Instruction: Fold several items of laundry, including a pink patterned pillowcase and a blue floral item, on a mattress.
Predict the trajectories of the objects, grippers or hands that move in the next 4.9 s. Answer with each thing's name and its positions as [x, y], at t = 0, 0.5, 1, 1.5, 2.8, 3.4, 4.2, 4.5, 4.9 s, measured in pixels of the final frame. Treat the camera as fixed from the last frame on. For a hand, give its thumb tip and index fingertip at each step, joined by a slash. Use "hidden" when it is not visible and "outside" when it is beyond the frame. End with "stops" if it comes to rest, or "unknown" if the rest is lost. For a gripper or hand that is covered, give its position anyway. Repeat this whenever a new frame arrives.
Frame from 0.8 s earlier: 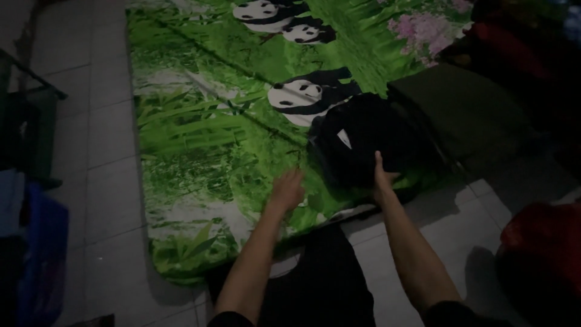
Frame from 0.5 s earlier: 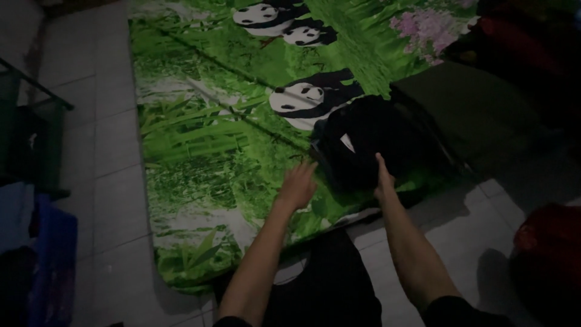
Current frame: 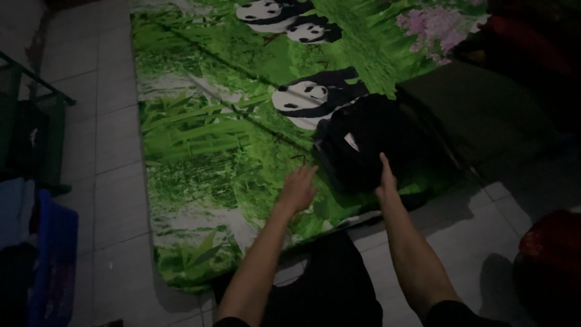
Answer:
stack of folded dark clothes: [370, 143] [371, 141] [364, 132] [303, 131] [264, 186] [283, 188] [277, 190] [281, 192] [274, 191]
left hand: [315, 186]/[316, 166] [317, 181]/[317, 161] [309, 171]/[307, 150] [264, 129]/[256, 113] [254, 184]/[245, 168] [286, 203]/[276, 180] [285, 208]/[279, 175] [278, 210]/[278, 177] [282, 191]/[272, 170]
right hand: [383, 158]/[377, 160] [383, 154]/[374, 151] [380, 148]/[371, 145] [316, 145]/[309, 144] [278, 193]/[277, 191] [296, 206]/[301, 208] [302, 169]/[312, 152] [303, 174]/[313, 173] [308, 172]/[323, 164]

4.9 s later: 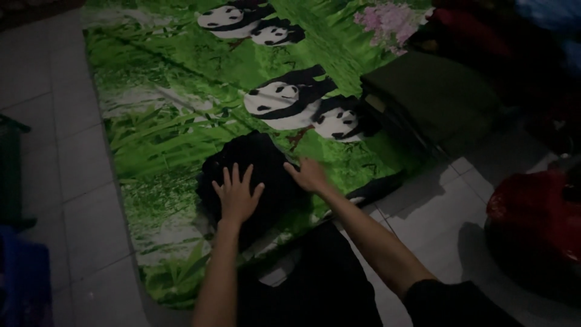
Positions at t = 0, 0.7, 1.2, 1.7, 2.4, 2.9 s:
stack of folded dark clothes: [254, 188] [246, 184] [250, 202] [256, 211] [275, 210] [275, 210]
left hand: [261, 186]/[249, 166] [258, 190]/[244, 169] [263, 241]/[251, 215] [269, 255]/[255, 228] [299, 228]/[290, 202] [318, 219]/[314, 193]
right hand: [286, 164]/[300, 156] [296, 174]/[299, 152] [298, 217]/[294, 191] [304, 232]/[296, 205] [353, 197]/[358, 173] [444, 173]/[467, 140]

